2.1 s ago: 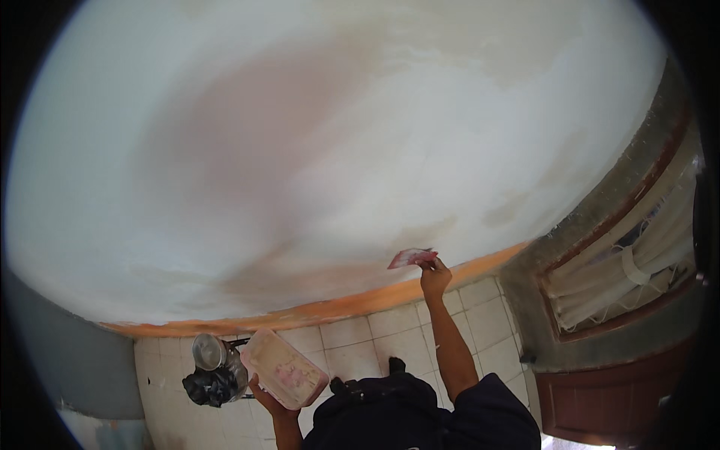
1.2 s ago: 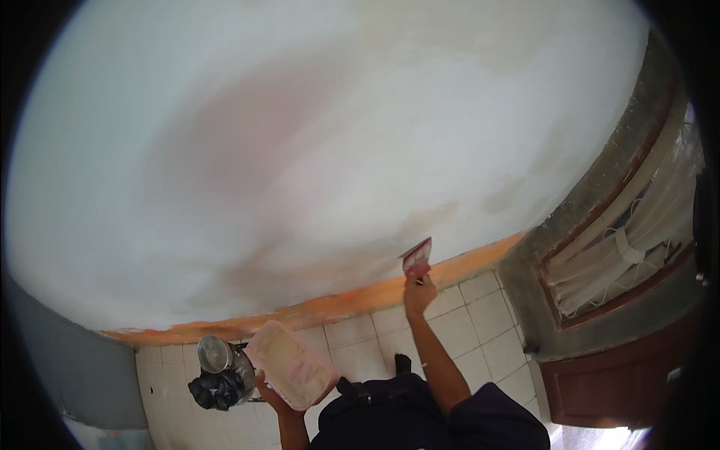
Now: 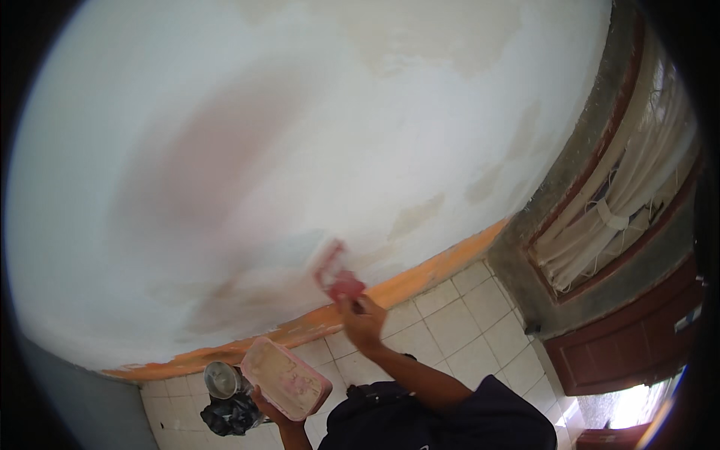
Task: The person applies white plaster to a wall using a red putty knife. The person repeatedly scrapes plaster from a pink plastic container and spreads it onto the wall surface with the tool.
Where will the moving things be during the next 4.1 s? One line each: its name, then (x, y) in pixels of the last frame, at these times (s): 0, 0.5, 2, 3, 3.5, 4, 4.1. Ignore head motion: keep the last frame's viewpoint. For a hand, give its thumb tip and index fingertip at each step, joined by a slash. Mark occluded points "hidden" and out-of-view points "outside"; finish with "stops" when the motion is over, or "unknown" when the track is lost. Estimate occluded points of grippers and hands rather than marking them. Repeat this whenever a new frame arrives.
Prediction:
red putty knife: (338, 274) (352, 269) (362, 296) (162, 321) (145, 375) (170, 396) (167, 396)
pink plastic container: (285, 379) (288, 382) (297, 366) (160, 399) (160, 386) (185, 398) (187, 402)
left hand: (253, 387)/(270, 364) (259, 391)/(273, 369) (263, 369)/(282, 350) (145, 402)/(155, 390) (147, 386)/(160, 376) (170, 400)/(181, 388) (172, 402)/(183, 390)
right hand: (344, 295)/(345, 300) (346, 280)/(346, 293) (383, 305)/(378, 303) (162, 327)/(167, 325) (146, 376)/(149, 377) (172, 400)/(177, 401) (170, 400)/(173, 400)

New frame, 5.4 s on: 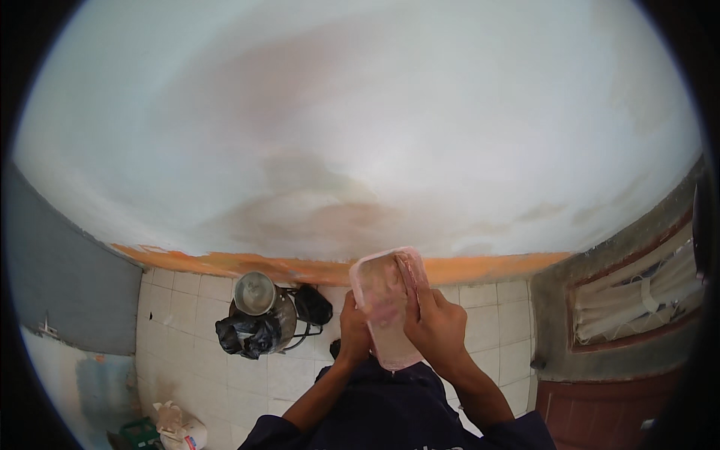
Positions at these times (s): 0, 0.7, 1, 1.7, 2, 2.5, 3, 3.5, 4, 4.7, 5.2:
red putty knife: (409, 286) (438, 290) (461, 293) (400, 290) (375, 293) (403, 298) (424, 280) (384, 295) (405, 299) (415, 311) (422, 286)
pink plastic container: (390, 307) (407, 315) (426, 311) (385, 315) (384, 312) (389, 314) (404, 305) (392, 313) (409, 307) (408, 307) (381, 287)
left hand: (369, 307)/(373, 287) (389, 315)/(379, 284) (411, 313)/(394, 285) (367, 317)/(349, 283) (364, 313)/(349, 280) (363, 312)/(355, 280) (382, 305)/(371, 270) (371, 310)/(362, 280) (386, 304)/(384, 280) (380, 299)/(385, 278) (353, 278)/(374, 266)
right hand: (415, 299)/(418, 289) (446, 305)/(452, 295) (465, 310)/(472, 300) (402, 302)/(407, 298) (384, 312)/(387, 303) (414, 306)/(418, 300) (433, 283)/(436, 280) (387, 307)/(390, 298) (410, 305)/(413, 297) (430, 306)/(427, 307) (442, 280)/(436, 281)

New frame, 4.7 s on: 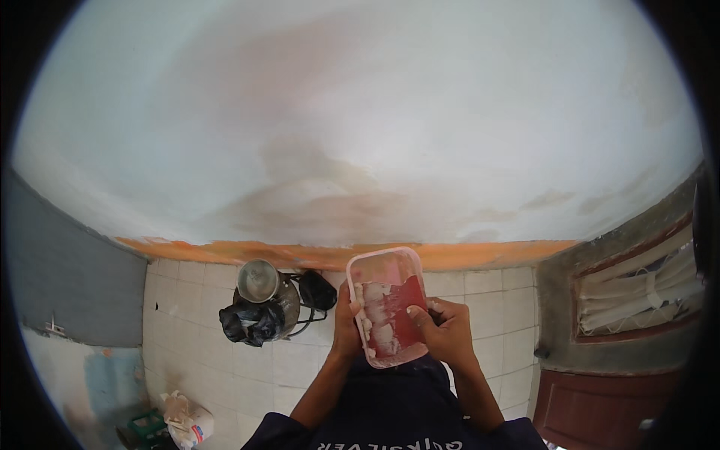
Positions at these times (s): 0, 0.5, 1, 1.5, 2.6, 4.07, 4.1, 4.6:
red putty knife: (393, 315) (406, 283) (325, 264) (54, 342) hidden hidden hidden hidden
pink plastic container: (388, 307) (359, 282) (288, 271) (88, 320) hidden hidden hidden hidden
left hand: (354, 299)/(363, 273) (327, 273)/(353, 258) (254, 260)/(292, 249) (69, 305)/(94, 296) unknown
right hand: (410, 310)/(407, 310) (429, 276)/(422, 277) (348, 279)/(350, 258) unknown

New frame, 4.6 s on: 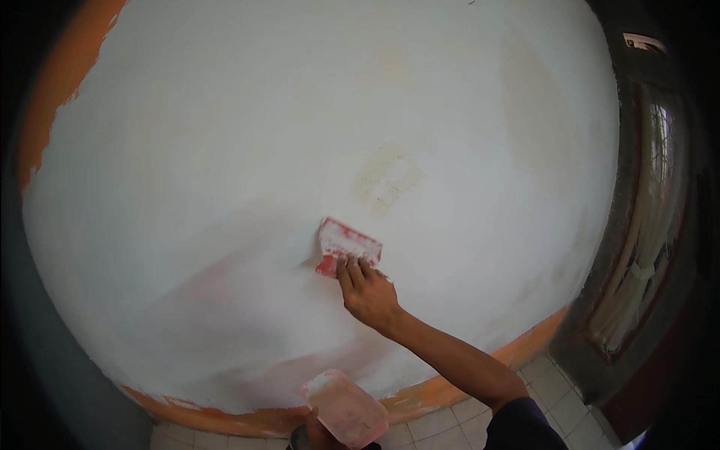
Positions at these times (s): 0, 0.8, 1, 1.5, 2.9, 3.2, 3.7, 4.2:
red putty knife: (348, 247) (345, 226) (415, 167) (354, 253) (412, 224) (492, 158) (474, 175) (394, 201)
pink plastic container: (345, 408) (338, 414) (329, 416) (328, 412) (355, 388) (367, 399) (353, 414) (340, 404)
left hand: (346, 422)/(330, 405) (333, 421)/(326, 404) (327, 420)/(322, 402) (306, 414)/(313, 399) (329, 387)/(345, 377) (336, 401)/(354, 389) (326, 416)/(343, 404) (319, 408)/(339, 396)
right hand: (356, 277)/(346, 256) (368, 244)/(366, 236) (423, 193)/(423, 180) (368, 273)/(361, 263) (422, 242)/(419, 234) (507, 177)/(506, 170) (486, 192)/(487, 183) (402, 226)/(396, 217)

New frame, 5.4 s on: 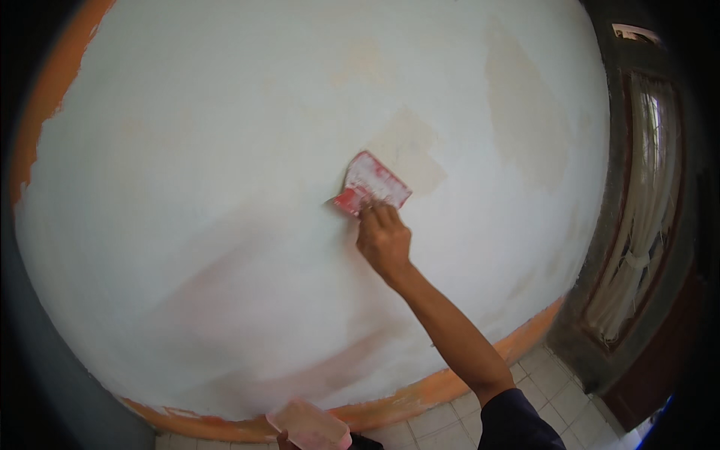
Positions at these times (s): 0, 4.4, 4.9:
red putty knife: (371, 187) (426, 132) (339, 226)
right hand: (367, 220)/(364, 206) (444, 153)/(441, 144) (374, 248)/(363, 238)

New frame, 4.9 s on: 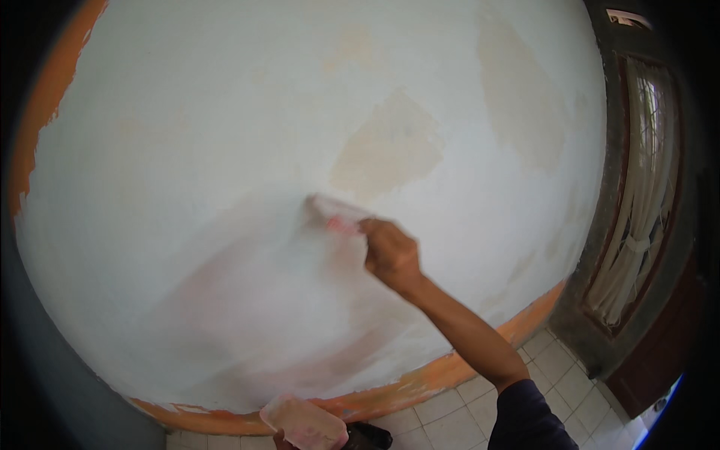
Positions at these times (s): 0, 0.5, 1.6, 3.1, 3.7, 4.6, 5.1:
red putty knife: (340, 215) (342, 192) (392, 148) (422, 196) (439, 182) (346, 234) (347, 194)
pink plastic container: hidden (303, 397) (309, 411) hidden hidden hidden hidden
right hand: (376, 236)/(364, 226) (346, 222)/(342, 213) (396, 175)/(394, 163) (424, 222)/(423, 211) (448, 212)/(443, 201) (371, 248)/(363, 243) (352, 235)/(345, 222)

